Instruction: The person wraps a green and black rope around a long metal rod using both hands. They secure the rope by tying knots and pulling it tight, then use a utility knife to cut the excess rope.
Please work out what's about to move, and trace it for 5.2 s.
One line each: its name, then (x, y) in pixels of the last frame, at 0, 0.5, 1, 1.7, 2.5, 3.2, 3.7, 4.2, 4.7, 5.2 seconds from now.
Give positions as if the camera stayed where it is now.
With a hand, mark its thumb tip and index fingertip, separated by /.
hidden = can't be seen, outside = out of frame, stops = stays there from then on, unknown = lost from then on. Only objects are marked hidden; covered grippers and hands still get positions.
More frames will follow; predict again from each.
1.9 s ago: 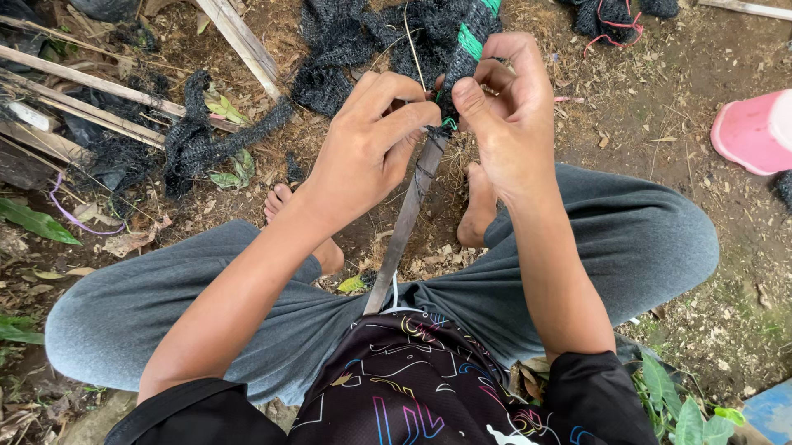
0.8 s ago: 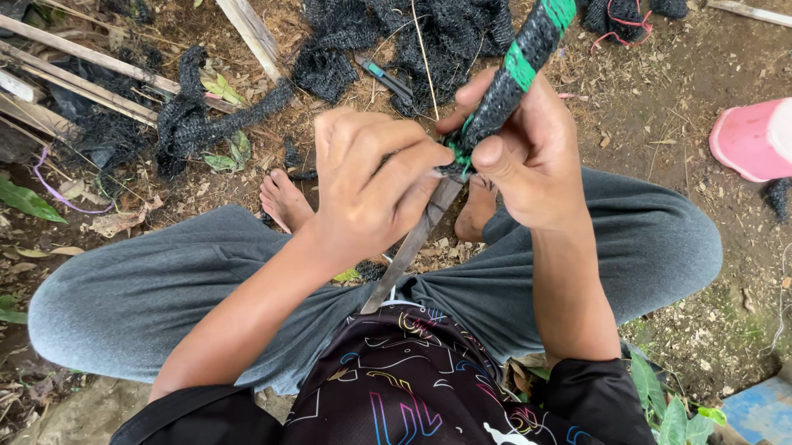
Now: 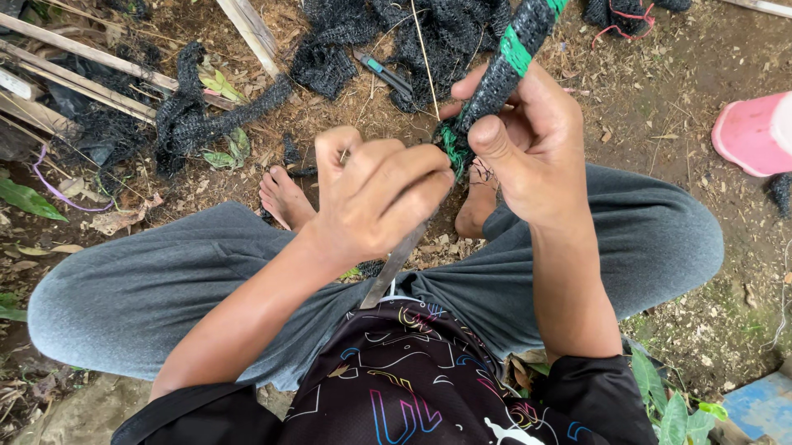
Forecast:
long flat rod: (411, 240) (398, 258) (418, 228) (420, 215) (419, 215) (414, 212) (402, 215) stops
green and black netting rope: (502, 74) (501, 70) (499, 71) (498, 67) (494, 66) (481, 65) (455, 63) (453, 61) (459, 70) (464, 73)
left hand: (433, 187)/(443, 172) (437, 178)/(458, 153) (438, 175)/(452, 149) (435, 164)/(448, 138) (428, 149)/(435, 135) (438, 140)/(440, 132) (424, 129)/(431, 107) (426, 127)/(421, 117) (427, 148)/(432, 123) (433, 148)/(438, 125)
right hand: (474, 130)/(469, 95) (471, 117)/(470, 89) (472, 121)/(467, 90) (471, 111)/(470, 87) (464, 120)/(469, 73) (463, 121)/(467, 63) (439, 153)/(485, 95) (437, 131)/(453, 113) (442, 134)/(456, 124) (460, 131)/(470, 125)

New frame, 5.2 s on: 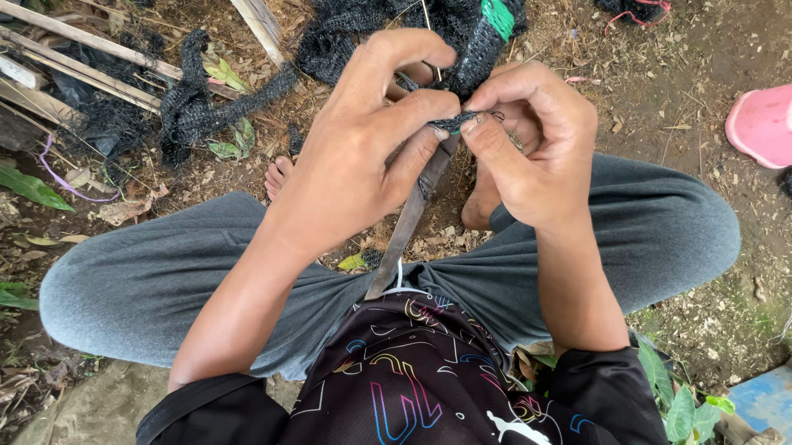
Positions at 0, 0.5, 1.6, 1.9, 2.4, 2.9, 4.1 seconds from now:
long flat rod: (413, 208) (413, 207) (394, 218) (390, 224) (399, 208) (395, 194) (396, 200)
green and black netting rope: (476, 59) (472, 60) (448, 52) (441, 51) (450, 49) (433, 48) (442, 43)
left hand: (444, 137)/(450, 113) (432, 126)/(438, 104) (414, 107)/(418, 84) (412, 76)/(411, 42) (423, 91)/(392, 43) (405, 81)/(390, 82) (420, 79)/(402, 60)
right hand: (470, 120)/(481, 114) (483, 97)/(505, 88) (429, 111)/(439, 117) (424, 118)/(431, 129) (440, 115)/(443, 116) (433, 113)/(431, 114) (427, 104)/(444, 104)

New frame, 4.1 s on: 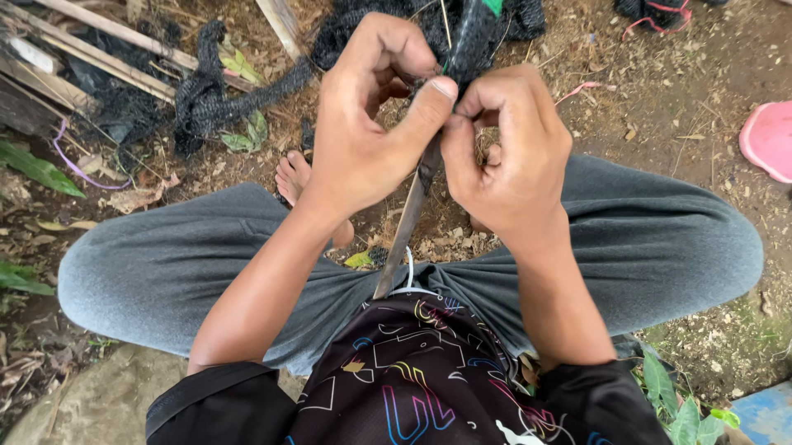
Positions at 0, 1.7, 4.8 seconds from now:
long flat rod: (415, 200) (395, 171) (370, 23)
green and black netting rope: (470, 43) (422, 83) outside
left hand: (446, 79)/(428, 59) outside/(408, 1) outside
right hand: (451, 105)/(469, 105) (427, 127)/(432, 139) outside

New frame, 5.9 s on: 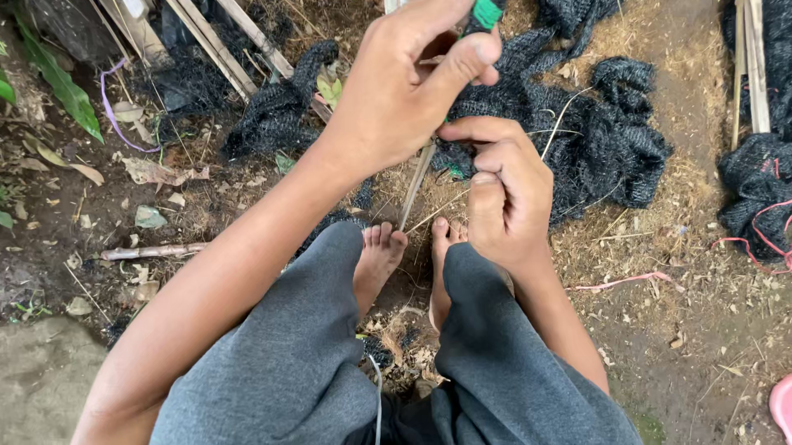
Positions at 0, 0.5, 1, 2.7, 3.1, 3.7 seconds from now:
long flat rod: (423, 163) (445, 173) (468, 179) (468, 162) (473, 155) (471, 144)
green and black netting rope: (483, 19) (520, 44) (571, 59) (540, 100) (555, 95) (520, 80)
left hand: (489, 50)/(489, 30) (526, 87)/(526, 13) (590, 84)/(547, 74) (603, 14)/(586, 48) (595, 27)/(584, 33) outside/(542, 39)
right hand: (484, 166)/(483, 176) (483, 142)/(522, 126) (525, 146)/(548, 143) (533, 111)/(553, 115) (582, 105)/(573, 122) (549, 98)/(551, 115)

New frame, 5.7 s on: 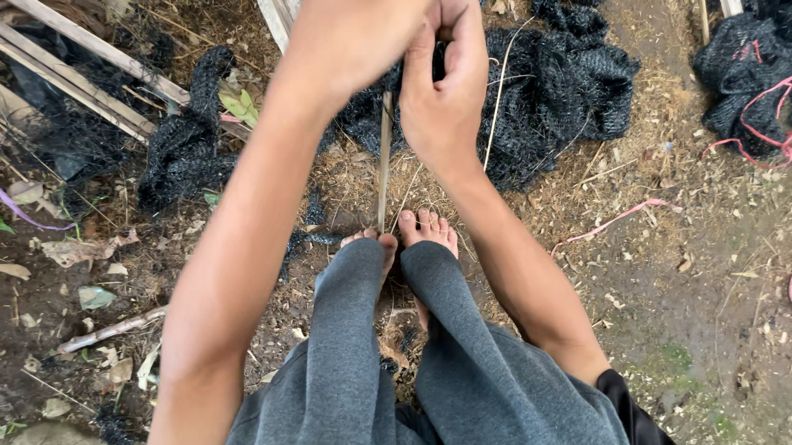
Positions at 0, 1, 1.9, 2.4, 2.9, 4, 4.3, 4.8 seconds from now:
long flat rod: (386, 124) (380, 154) (377, 141) (383, 120) (319, 98) (324, 106) stops
green and black netting rope: (396, 68) (417, 82) (378, 57) (337, 39) (276, 6) (260, 21) (256, 22) (262, 28)
black and teal utility knife: hidden (437, 124) (504, 38) (442, 18) outside (315, 2) (311, 54) (308, 63)
left hand: outside (395, 66)/(406, 64) (378, 74)/(365, 78) (373, 23)/(352, 39) (286, 41)/(286, 50) (269, 5)/(261, 14) (262, 18)/(250, 7) (261, 24)/(253, 19)
right hand: (415, 15)/(413, 21) (444, 125)/(460, 107) (503, 54)/(493, 36) (397, 0)/(407, 9) (317, 3)/outside (324, 16)/outside (327, 67)/(301, 24) (323, 80)/(301, 38)

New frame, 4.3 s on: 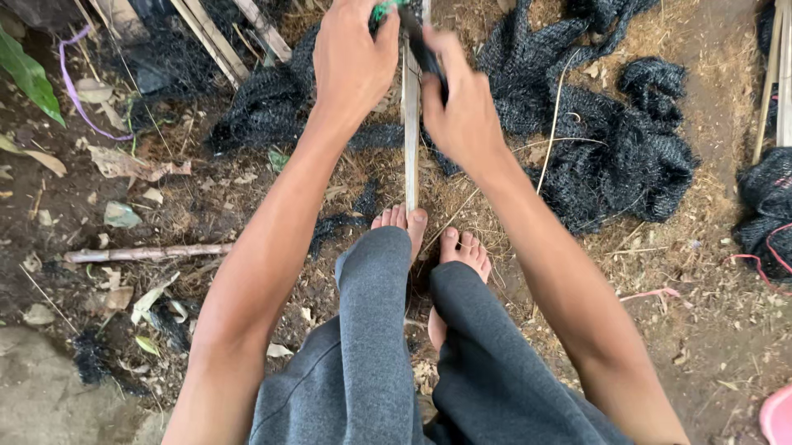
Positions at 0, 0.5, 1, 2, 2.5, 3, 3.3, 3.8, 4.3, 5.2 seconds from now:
long flat rod: (411, 105) (408, 108) (407, 116) (407, 136) (406, 138) (407, 141) (405, 132) (404, 133) (407, 152) (405, 126)
green and black netting rope: (385, 11) (387, 17) (378, 19) (366, 27) (356, 27) (355, 29) (354, 29) (356, 32) (357, 32) (345, 37)
black and teal utility knife: (424, 56) (417, 64) (415, 65) (406, 42) (404, 42) (412, 45) (414, 84) (412, 85) (409, 72) (420, 51)
left hand: (392, 9)/outside (389, 14)/(383, 7) (381, 9)/outside (379, 13)/(375, 3) (377, 9)/(371, 6) (377, 6)/(367, 9) (379, 4)/(369, 9) (382, 2)/(375, 6) (380, 8)/(376, 7) (371, 17)/(369, 38)
right hand: (432, 73)/(429, 27) (422, 83)/(421, 39) (418, 86)/(418, 40) (410, 60)/(408, 19) (404, 54)/(405, 8) (409, 59)/(413, 20) (413, 94)/(419, 49) (409, 93)/(415, 47) (405, 86)/(408, 39) (414, 61)/(417, 26)

